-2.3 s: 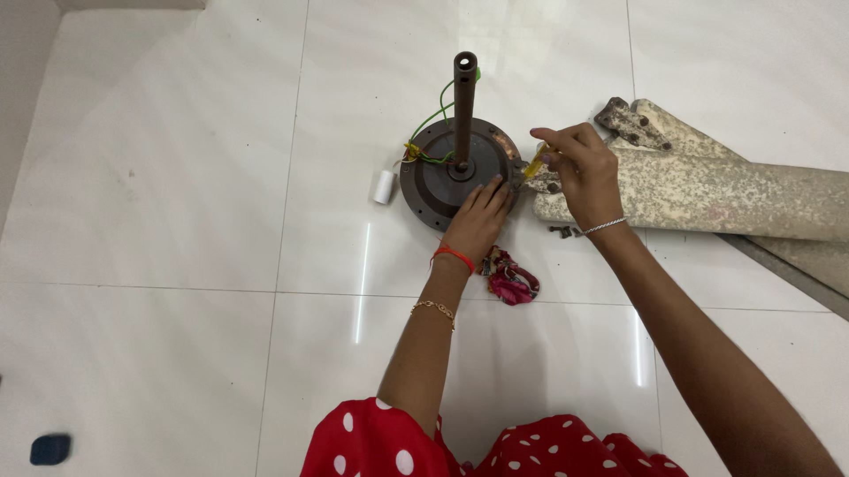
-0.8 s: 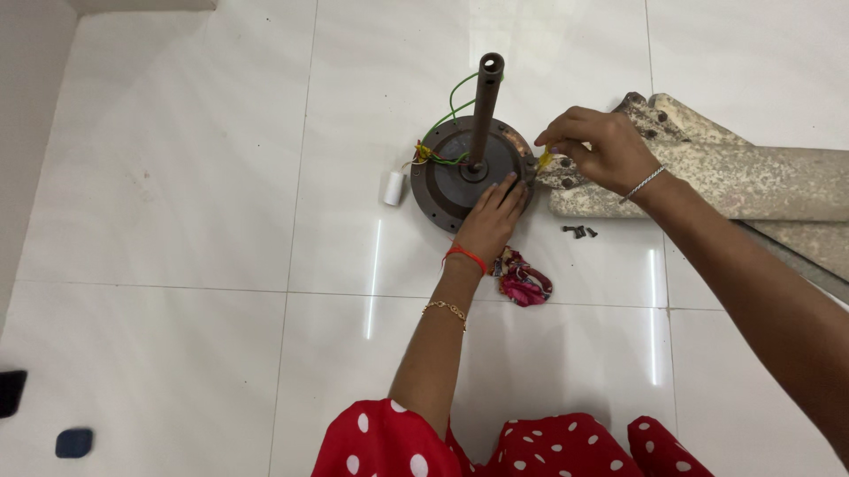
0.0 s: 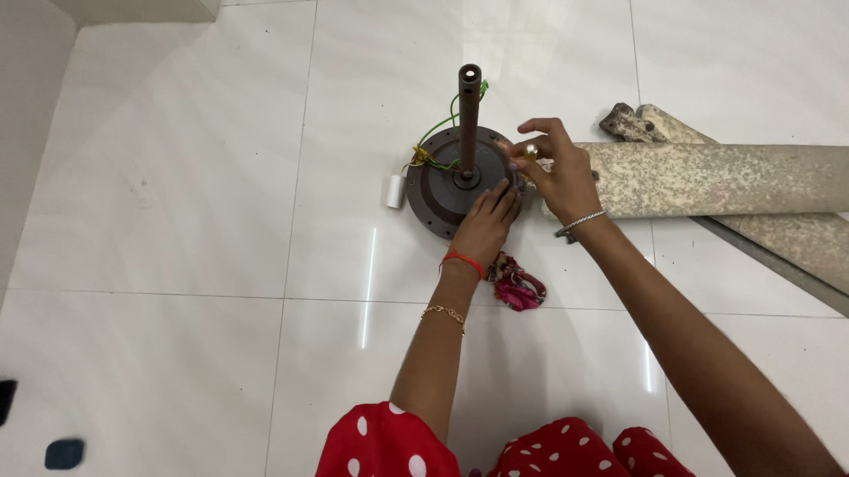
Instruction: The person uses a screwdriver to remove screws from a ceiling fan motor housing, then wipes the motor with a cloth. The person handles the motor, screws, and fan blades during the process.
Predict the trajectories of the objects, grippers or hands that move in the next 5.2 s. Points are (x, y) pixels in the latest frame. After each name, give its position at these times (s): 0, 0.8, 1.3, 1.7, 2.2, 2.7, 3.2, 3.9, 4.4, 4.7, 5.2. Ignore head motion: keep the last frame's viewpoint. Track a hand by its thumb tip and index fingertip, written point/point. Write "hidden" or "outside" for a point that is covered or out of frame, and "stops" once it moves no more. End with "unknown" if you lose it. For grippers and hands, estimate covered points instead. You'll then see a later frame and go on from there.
right hand: (514, 161)/(523, 134) (528, 160)/(507, 142) (539, 154)/(523, 135) (552, 153)/(535, 140) (554, 151)/(547, 130) (551, 152)/(549, 130) (536, 155)/(532, 136) (531, 145)/(539, 125) (532, 151)/(513, 139) (521, 152)/(507, 134) (525, 153)/(517, 136)

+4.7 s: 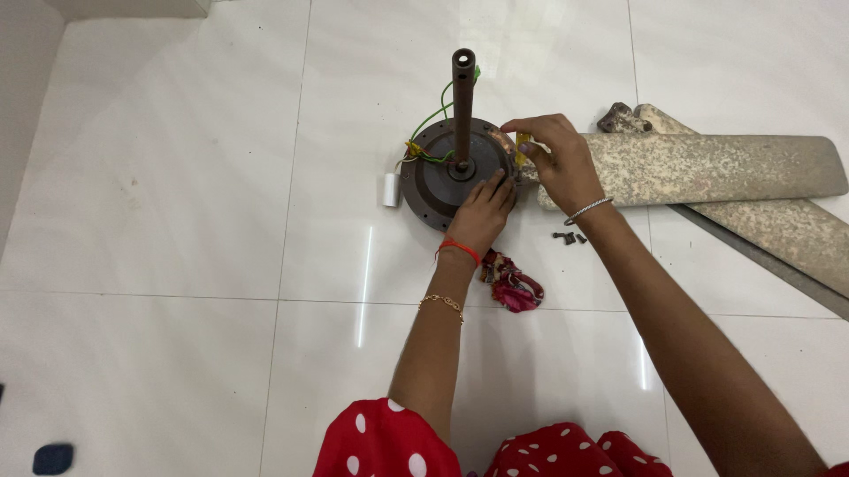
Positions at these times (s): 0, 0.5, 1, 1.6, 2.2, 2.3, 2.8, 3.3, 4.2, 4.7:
yellow screwdriver: (521, 154) (524, 158) (528, 155) (528, 152) (535, 151) (532, 149) (527, 154) (531, 154) (500, 205) (550, 152)
right hand: (520, 147)/(506, 128) (523, 148)/(515, 130) (532, 142)/(517, 122) (532, 136)/(517, 113) (542, 130)/(535, 119) (543, 139)/(531, 118) (524, 142)/(529, 127) (530, 140)/(531, 123) (533, 182)/(521, 163) (539, 164)/(546, 149)

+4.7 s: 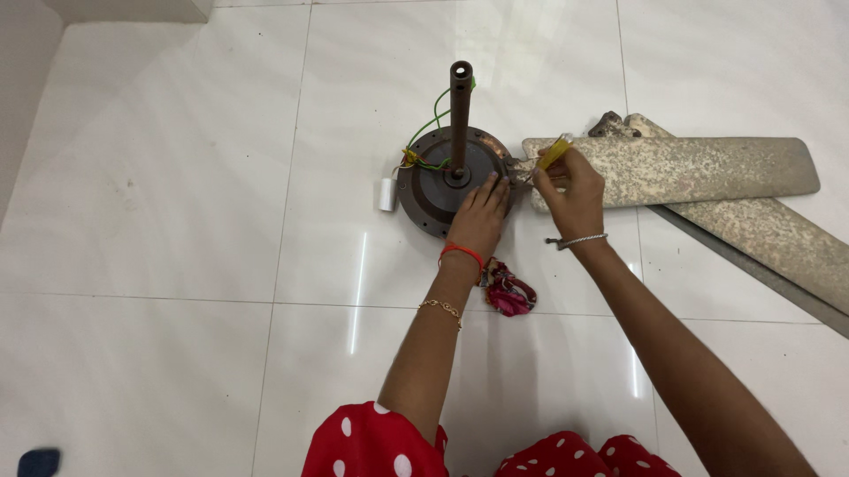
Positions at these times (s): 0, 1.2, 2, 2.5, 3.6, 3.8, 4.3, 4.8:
yellow screwdriver: (548, 158) (540, 158) (529, 154) stops
left hand: (494, 222)/(505, 188) (494, 217)/(507, 180) (505, 234)/(508, 188) (508, 240)/(505, 189) (506, 244)/(507, 189) stops
right hand: (536, 169)/(543, 154) (531, 149)/(536, 149) (532, 146)/(532, 129) (522, 143)/(528, 133) (528, 138)/(524, 117) (527, 142)/(520, 125) (526, 144)/(530, 123) (521, 146)/(522, 129)

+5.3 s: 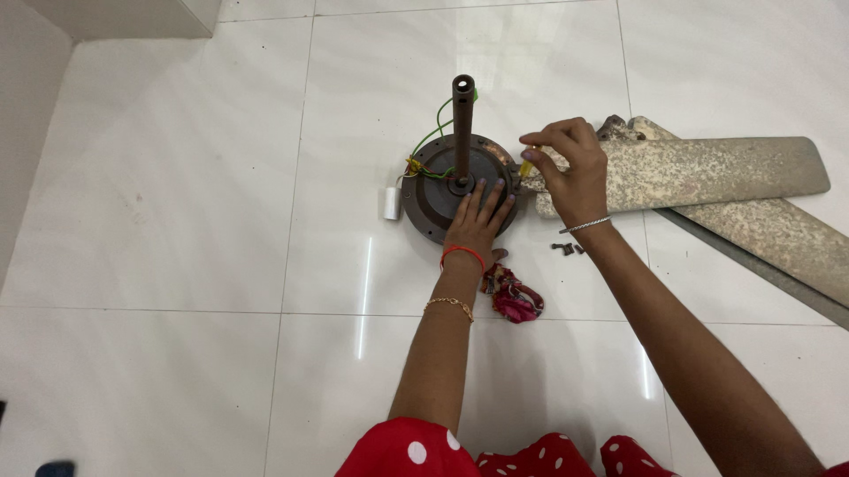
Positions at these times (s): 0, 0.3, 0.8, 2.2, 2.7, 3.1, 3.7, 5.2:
yellow screwdriver: (527, 166) (526, 163) (530, 165) hidden hidden hidden (625, 234) (512, 154)
small dark screw: hidden hidden hidden (531, 218) (535, 230) (553, 251) stops
left hand: (505, 255)/(514, 196) (505, 254)/(514, 196) (506, 256)/(513, 196) (508, 257)/(516, 198) (511, 257)/(530, 229) (520, 259)/(542, 237) (506, 227)/(535, 196) (494, 230)/(512, 188)
right hand: (523, 153)/(523, 138) (523, 158)/(527, 140) (529, 152)/(526, 138) (588, 150)/(561, 150) (536, 243)/(536, 232) (597, 240)/(599, 238) (638, 198)/(639, 178) (514, 144)/(511, 123)

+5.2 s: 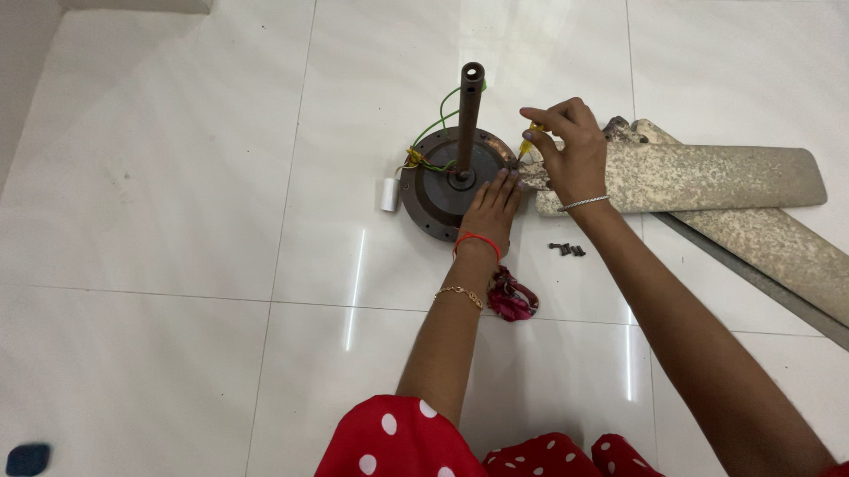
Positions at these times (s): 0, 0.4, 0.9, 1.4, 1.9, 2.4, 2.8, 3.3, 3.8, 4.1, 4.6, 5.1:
right hand: (527, 134)/(526, 113) (532, 130)/(533, 116) (531, 131)/(533, 120) (527, 133)/(531, 123) (533, 127)/(527, 112) (532, 128)/(524, 102) (538, 125)/(527, 110) (538, 129)/(528, 102) (541, 123)/(531, 108) (534, 131)/(531, 115) (523, 137)/(521, 124) (528, 136)/(527, 125)

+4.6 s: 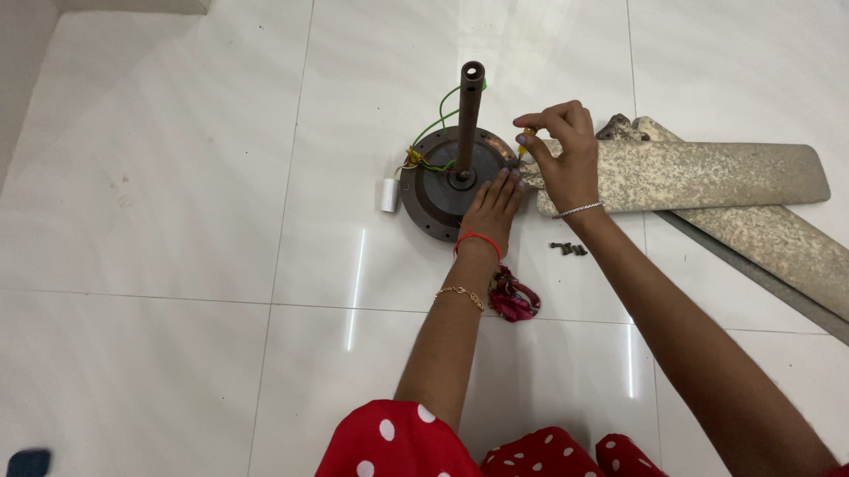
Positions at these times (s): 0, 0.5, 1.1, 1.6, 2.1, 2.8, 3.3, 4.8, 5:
yellow screwdriver: (524, 146) (527, 147) (526, 139) (526, 140) (529, 141) hidden hidden (625, 262) (649, 258)
speckled beige fan blade: (679, 176) (679, 176) (679, 176) (679, 176) (679, 176) (679, 176) (679, 176) (743, 198) (768, 224)
left hand: (508, 215)/(521, 180) (497, 221)/(520, 180) (497, 220)/(519, 180) (494, 222)/(519, 181) (496, 223)/(520, 183) (501, 233)/(518, 185) (503, 233)/(521, 184) (591, 256)/(624, 223) (615, 251)/(643, 205)
right hand: (521, 137)/(519, 124) (526, 136)/(525, 125) (539, 127)/(518, 105) (533, 132)/(527, 104) (536, 124)/(530, 109) (518, 155)/(526, 155) (535, 152)/(528, 152) (658, 208)/(657, 222) (690, 213)/(686, 224)

